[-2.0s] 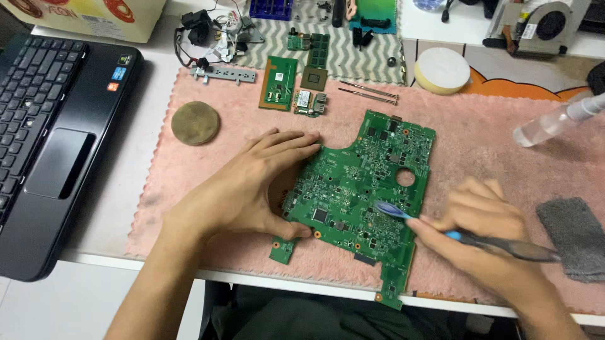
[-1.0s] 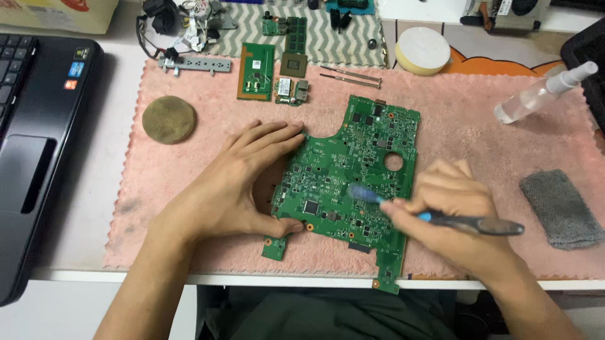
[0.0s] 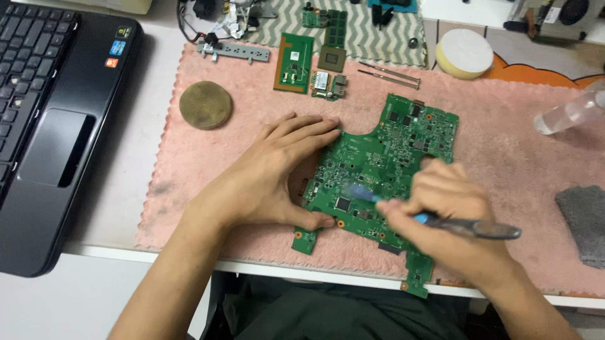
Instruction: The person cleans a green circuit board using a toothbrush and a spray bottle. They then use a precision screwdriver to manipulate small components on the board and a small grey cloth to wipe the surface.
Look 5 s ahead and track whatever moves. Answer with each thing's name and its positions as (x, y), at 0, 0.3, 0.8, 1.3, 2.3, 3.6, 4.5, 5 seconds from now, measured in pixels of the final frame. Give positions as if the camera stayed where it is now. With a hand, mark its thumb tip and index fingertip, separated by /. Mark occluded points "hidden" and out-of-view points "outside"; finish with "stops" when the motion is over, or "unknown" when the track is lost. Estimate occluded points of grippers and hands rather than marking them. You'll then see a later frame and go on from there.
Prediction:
green laptop motherboard: (386, 179) (385, 176) (379, 171) (371, 169) (388, 170) (389, 178) (392, 178) (384, 177)
blue and grey toothbrush: (433, 221) (416, 217) (398, 201) (391, 228) (419, 237) (500, 267) (522, 309) (506, 278)
right hand: (378, 207)/(406, 230) (364, 198)/(401, 221) (349, 175)/(373, 199) (341, 208)/(372, 224) (364, 215)/(357, 204) (431, 239)/(432, 233) (457, 299)/(443, 284) (443, 274)/(436, 260)

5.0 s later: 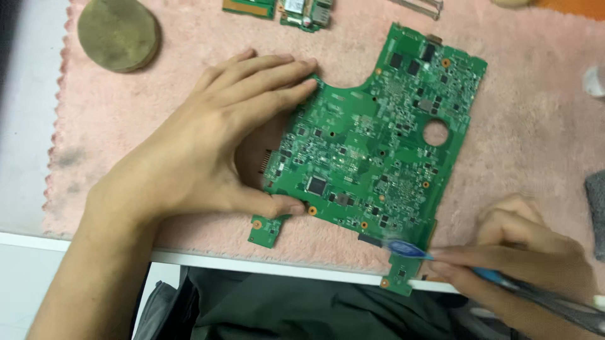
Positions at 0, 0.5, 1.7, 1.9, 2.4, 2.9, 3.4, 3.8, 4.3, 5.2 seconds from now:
green laptop motherboard: (375, 151) (376, 149) (391, 132) (386, 138) (376, 125) (377, 129) (347, 159) (364, 118) (384, 85) (387, 122)
blue and grey toothbrush: (512, 283) (499, 256) (380, 276) (582, 244) outside outside outside outside outside (594, 144)
left hand: (298, 222)/(318, 87) (298, 223)/(316, 87) (329, 158)/(323, 66) (333, 147)/(312, 94) (322, 133)/(314, 84) (293, 115)/(331, 62) (263, 112)/(307, 105) (268, 148)/(297, 57) (262, 297)/(405, 307) (343, 227)/(391, 213)
right hand: (434, 267)/(428, 251) (418, 226)/(422, 215) (312, 279)/(315, 275) (504, 207)/(505, 164) outside/(600, 159) outside outside/(592, 97) outside/(533, 120) outside/(576, 98) (575, 109)/(538, 85)

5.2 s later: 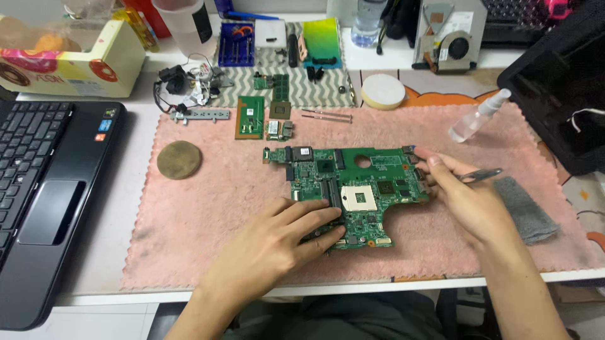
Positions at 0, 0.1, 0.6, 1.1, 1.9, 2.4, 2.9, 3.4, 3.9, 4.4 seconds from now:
green laptop motherboard: (342, 189) (342, 193) (342, 196) (342, 196) (342, 197) (338, 204) stops
blue and grey toothbrush: (456, 176) (454, 177) (465, 175) (463, 178) (438, 210) (438, 210) (438, 210) hidden hidden hidden
silver precision screwdriver: (327, 113) (327, 113) (327, 113) (327, 113) (327, 113) (327, 113) (302, 91) (291, 87) (305, 130) (307, 149)
left hand: (316, 245)/(341, 230) (320, 246)/(341, 233) (320, 259)/(331, 243) (313, 261)/(327, 254) (312, 263)/(326, 255) (306, 252)/(313, 242) (271, 199)/(281, 194) (261, 179)/(262, 163) (266, 188)/(270, 171) (264, 181)/(266, 167)
right hand: (433, 160)/(417, 152) (433, 160)/(416, 152) (441, 164)/(435, 152) (444, 172)/(435, 159) (411, 160)/(401, 150) (345, 117)/(335, 106) (332, 114)/(323, 104) (344, 112)/(335, 113) (307, 165)/(322, 149) (308, 178)/(308, 173)

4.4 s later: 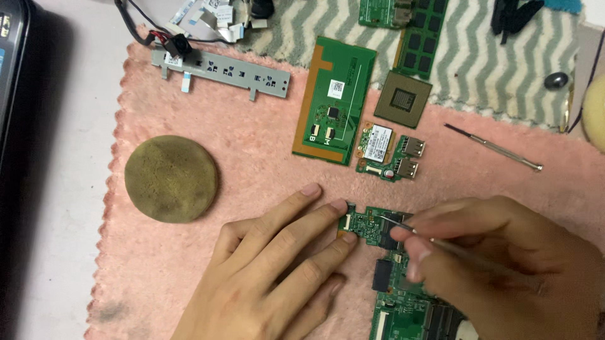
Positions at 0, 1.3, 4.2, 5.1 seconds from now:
silver precision screwdriver: (463, 254) (426, 264) (429, 257) (426, 257)
right hand: (413, 250)/(415, 240) (390, 241)/(394, 247) (466, 233)/(474, 253) (387, 233)/(391, 247)

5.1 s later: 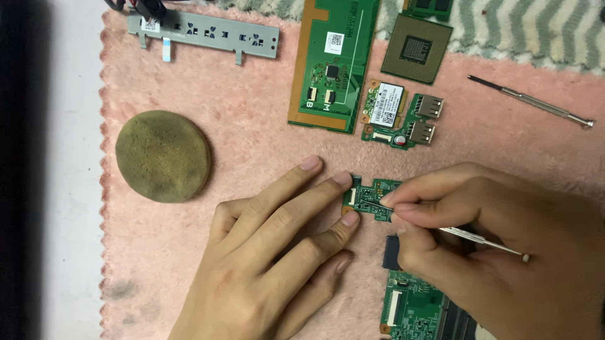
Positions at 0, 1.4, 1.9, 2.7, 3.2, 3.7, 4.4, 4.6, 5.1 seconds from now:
silver precision screwdriver: (446, 229) (442, 231) (443, 233) (497, 205) (454, 203) (440, 215) (453, 223) (452, 226) (440, 256)
left hand: (351, 255)/(358, 219) (353, 256)/(359, 223) (352, 254)/(359, 219) (351, 261)/(355, 229) (345, 260)/(349, 232) (346, 261)/(343, 237) (345, 260)/(345, 235) (345, 259)/(346, 231) (344, 258)/(343, 237)
right hand: (402, 205)/(405, 220) (403, 205)/(403, 222) (397, 208)/(403, 223) (438, 214)/(427, 189) (406, 200)/(419, 186) (393, 207)/(401, 194) (409, 214)/(414, 204) (408, 201)/(400, 220) (387, 221)/(381, 231)

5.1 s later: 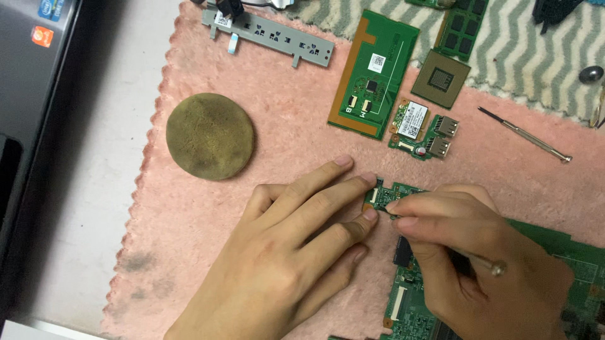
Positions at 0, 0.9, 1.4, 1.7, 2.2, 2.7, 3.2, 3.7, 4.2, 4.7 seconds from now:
silver precision screwdriver: (454, 247) (457, 232) (458, 231) (459, 228) (456, 227) (459, 226) (461, 224) (461, 219) (456, 221) (453, 233)
left hand: (366, 248)/(367, 230) (370, 249)/(372, 225) (368, 249)/(371, 227) (368, 248)/(369, 227) (370, 248)/(378, 217) stops
right hand: (407, 218)/(404, 224) (415, 212)/(418, 219) (421, 206)/(421, 216) (418, 204)/(420, 203) (414, 205)/(413, 205) (413, 204)/(418, 204) (416, 209)/(425, 210) (424, 200)/(418, 210) (419, 201)/(414, 200) (407, 207)/(425, 213)

